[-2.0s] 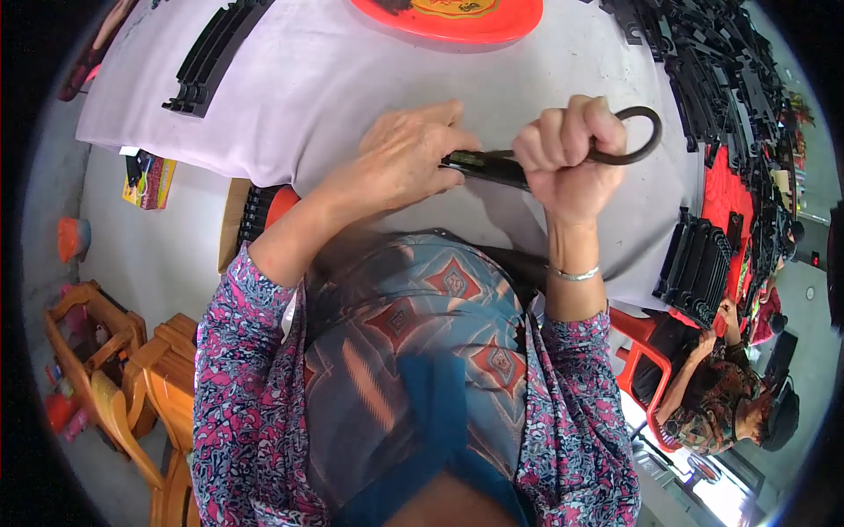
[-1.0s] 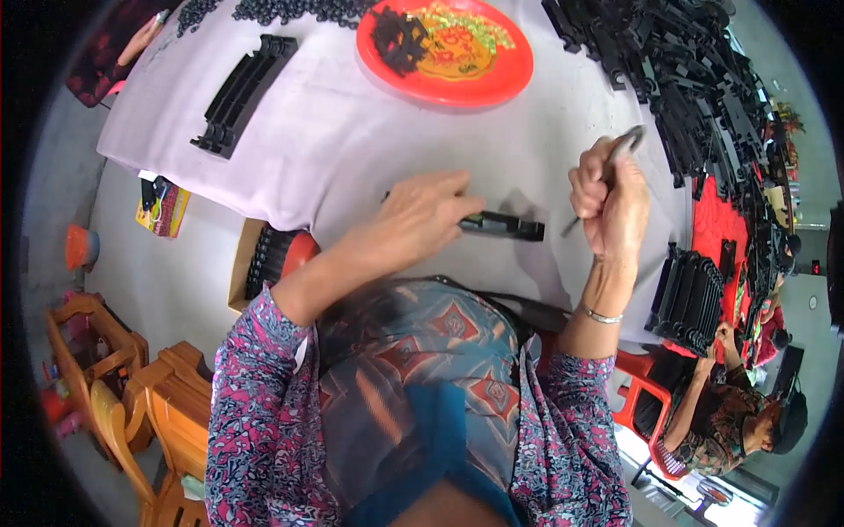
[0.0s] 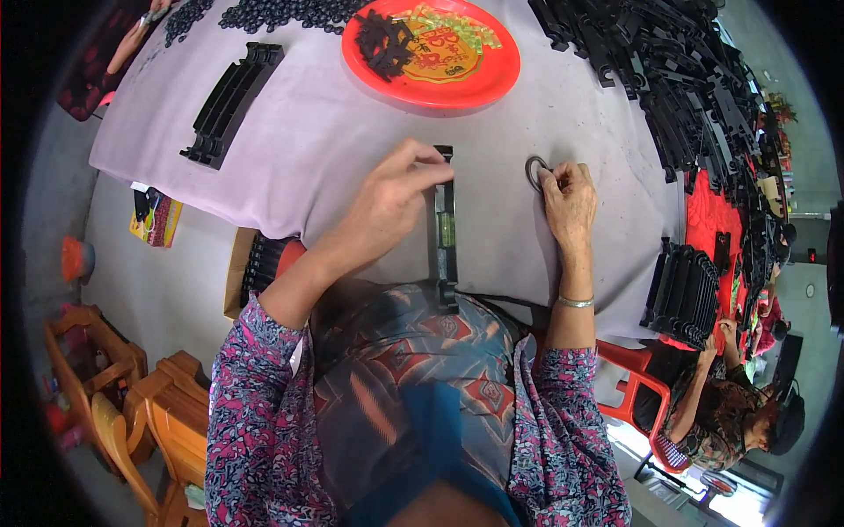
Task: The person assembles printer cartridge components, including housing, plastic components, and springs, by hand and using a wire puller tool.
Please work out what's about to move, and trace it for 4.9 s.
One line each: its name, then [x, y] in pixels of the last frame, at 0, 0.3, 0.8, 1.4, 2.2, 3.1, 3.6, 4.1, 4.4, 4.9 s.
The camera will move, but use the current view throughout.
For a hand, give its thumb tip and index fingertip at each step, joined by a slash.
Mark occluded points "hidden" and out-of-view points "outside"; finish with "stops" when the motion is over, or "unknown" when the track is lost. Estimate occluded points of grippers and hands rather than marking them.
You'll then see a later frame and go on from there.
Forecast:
long black plastic cartridge housing: [446, 231] [447, 231] [451, 231] [464, 235] stops
small flat black plastic component: hidden hidden hidden hidden [441, 89] [471, 199] [470, 216] [453, 214] [451, 209] [457, 220]
left hand: [413, 191]/[449, 174] [426, 176]/[431, 146] [444, 213]/[468, 209] [453, 245]/[467, 226] [432, 168]/[431, 135] [459, 213]/[457, 206] [461, 229]/[463, 217] [431, 217]/[438, 209] [425, 211]/[436, 199] [440, 226]/[448, 214]
right hand: [546, 171]/[556, 179] [552, 166]/[554, 167] [487, 103]/[487, 99] [392, 67]/[380, 60] [461, 82]/[456, 71] [483, 201]/[485, 193] [479, 215]/[484, 212] [474, 214]/[485, 211] [475, 212]/[485, 206] [473, 218]/[480, 213]

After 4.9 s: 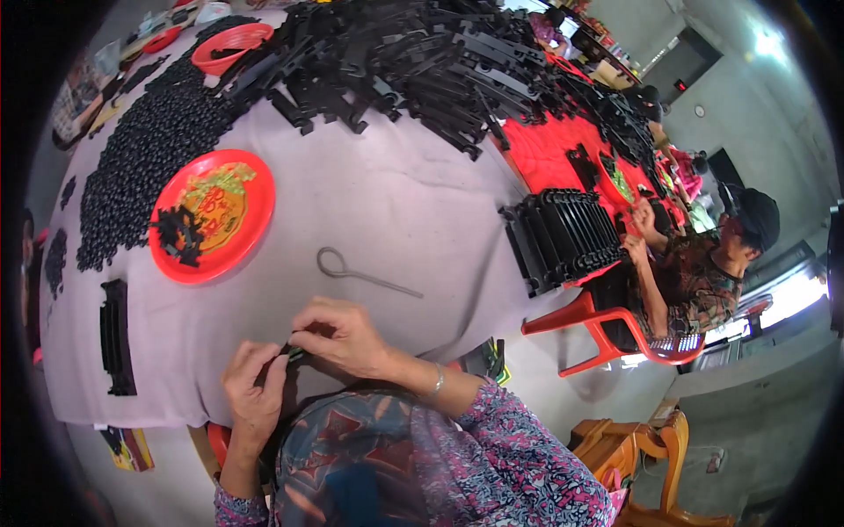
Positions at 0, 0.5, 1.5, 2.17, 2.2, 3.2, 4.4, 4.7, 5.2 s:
long black plastic cartridge housing: [295, 356] [295, 356] [295, 356] [302, 349] [302, 347] [322, 345] [323, 343] [326, 338] [327, 336]
small flat black plastic component: [286, 347] [294, 342] [299, 323] [322, 308] [321, 307] [326, 338] [331, 334] [327, 334] [335, 329]
left hand: [278, 359]/[276, 347] [286, 354]/[283, 346] [270, 354]/[272, 345] [281, 373]/[261, 333] [279, 372]/[262, 335] [310, 364]/[298, 344] [309, 367]/[294, 344] [312, 366]/[312, 348] [310, 363]/[312, 347]
right hand: [296, 337]/[298, 329] [303, 335]/[303, 328] [308, 313]/[315, 316] [331, 294]/[336, 300] [329, 293]/[335, 300] [337, 325]/[342, 331] [340, 322]/[352, 329] [343, 322]/[350, 328] [341, 318]/[346, 321]

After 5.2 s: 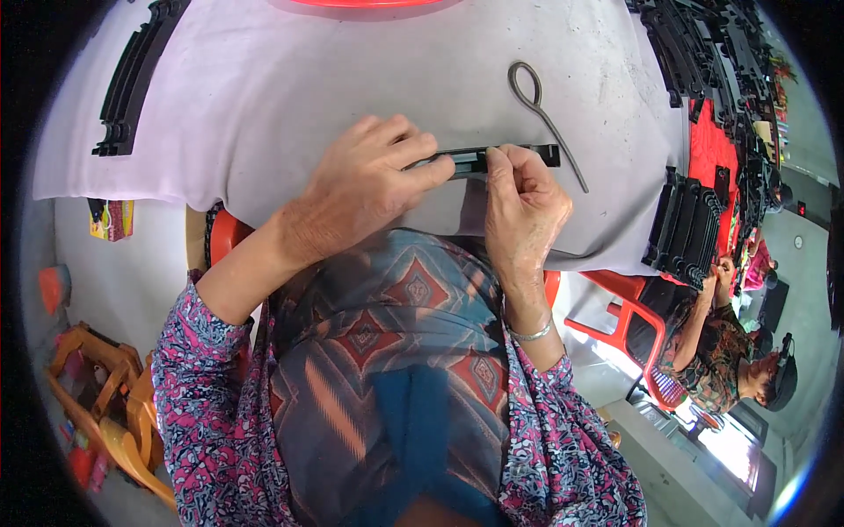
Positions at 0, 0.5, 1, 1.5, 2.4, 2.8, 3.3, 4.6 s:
metal wire puller with loop handle: [549, 123] [549, 123] [553, 125] [554, 120] [587, 147] [582, 154] [587, 152] [574, 150]
left hand: [419, 183]/[443, 166] [427, 184]/[446, 162] [446, 183]/[467, 160] [451, 182]/[467, 158] [449, 178]/[479, 157] [444, 176]/[472, 153] [442, 173]/[471, 154] [419, 173]/[435, 153]
right hand: [498, 153]/[497, 159] [484, 176]/[497, 161] [549, 135]/[554, 132] [546, 107]/[550, 111] [618, 106]/[589, 150] [612, 107]/[567, 149] [637, 112]/[581, 147] [634, 111]/[576, 151]

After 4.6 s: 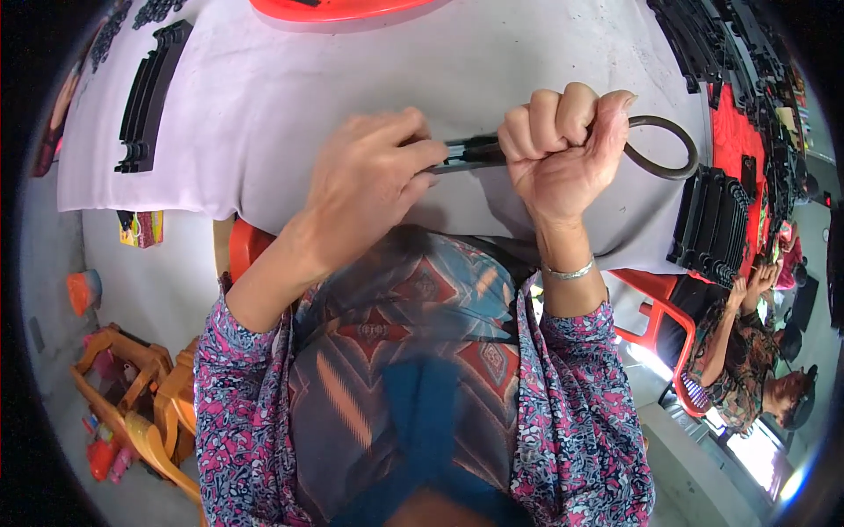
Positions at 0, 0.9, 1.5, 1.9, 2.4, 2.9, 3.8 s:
long black plastic cartridge housing: [451, 155] [446, 159] [444, 155] [447, 156] [474, 153] stops
metal wire puller with loop handle: [574, 141] [546, 136] [542, 138] [550, 129] [597, 135] [588, 140] [585, 138]
left hand: [422, 176]/[436, 155] [422, 175]/[437, 163] [414, 181]/[433, 160] [426, 183]/[440, 158] [467, 148]/[480, 135] stops
right hand: [633, 94]/[576, 142] [594, 75]/[538, 132] [573, 69]/[530, 132] [583, 70]/[539, 127] [650, 95]/[598, 134] [639, 97]/[594, 135] [629, 95]/[592, 133]

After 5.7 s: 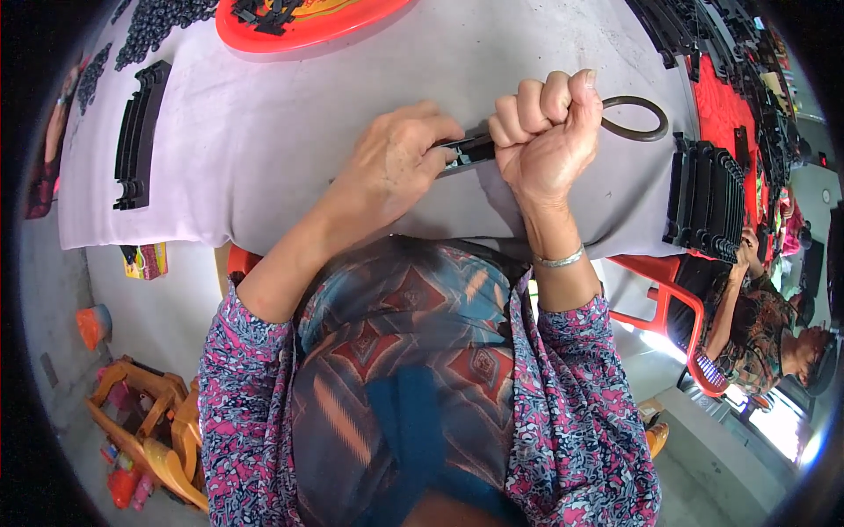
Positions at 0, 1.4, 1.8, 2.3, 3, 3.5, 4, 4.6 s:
metal wire puller with loop handle: [557, 126] [535, 138] [484, 133] [510, 128] [465, 165] [480, 144] [540, 112] [554, 115]
left hand: [447, 151]/[452, 139] [439, 151]/[456, 137] [441, 148]/[447, 137] [439, 146]/[444, 137] [435, 154]/[435, 123] [432, 153]/[439, 129] [444, 148]/[448, 137] [442, 152]/[450, 138]
right hand: [594, 71]/[556, 122] [534, 69]/[520, 129] [430, 101]/[432, 136] [465, 82]/[464, 136] [400, 153]/[393, 130] [421, 125]/[421, 143] [519, 59]/[517, 114] [568, 56]/[547, 114]

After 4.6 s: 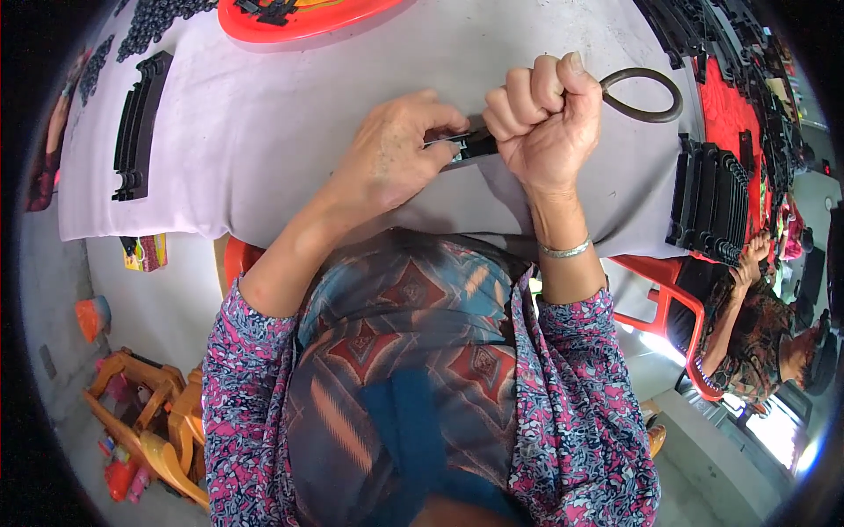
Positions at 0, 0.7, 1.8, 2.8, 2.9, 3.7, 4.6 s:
metal wire puller with loop handle: [561, 111] [554, 105] [553, 105] [547, 101] [547, 99] [511, 100] [636, 117]
left hand: [445, 146]/[453, 132] [452, 142]/[459, 131] [460, 141]/[463, 128] [436, 144]/[447, 127] [435, 146]/[446, 129] [441, 142]/[450, 124] [434, 170]/[446, 130]
right hand: [576, 51]/[554, 110] [553, 49]/[538, 111] [550, 48]/[536, 107] [547, 43]/[536, 103] [545, 42]/[535, 102] [476, 59]/[482, 110] [678, 71]/[650, 115]

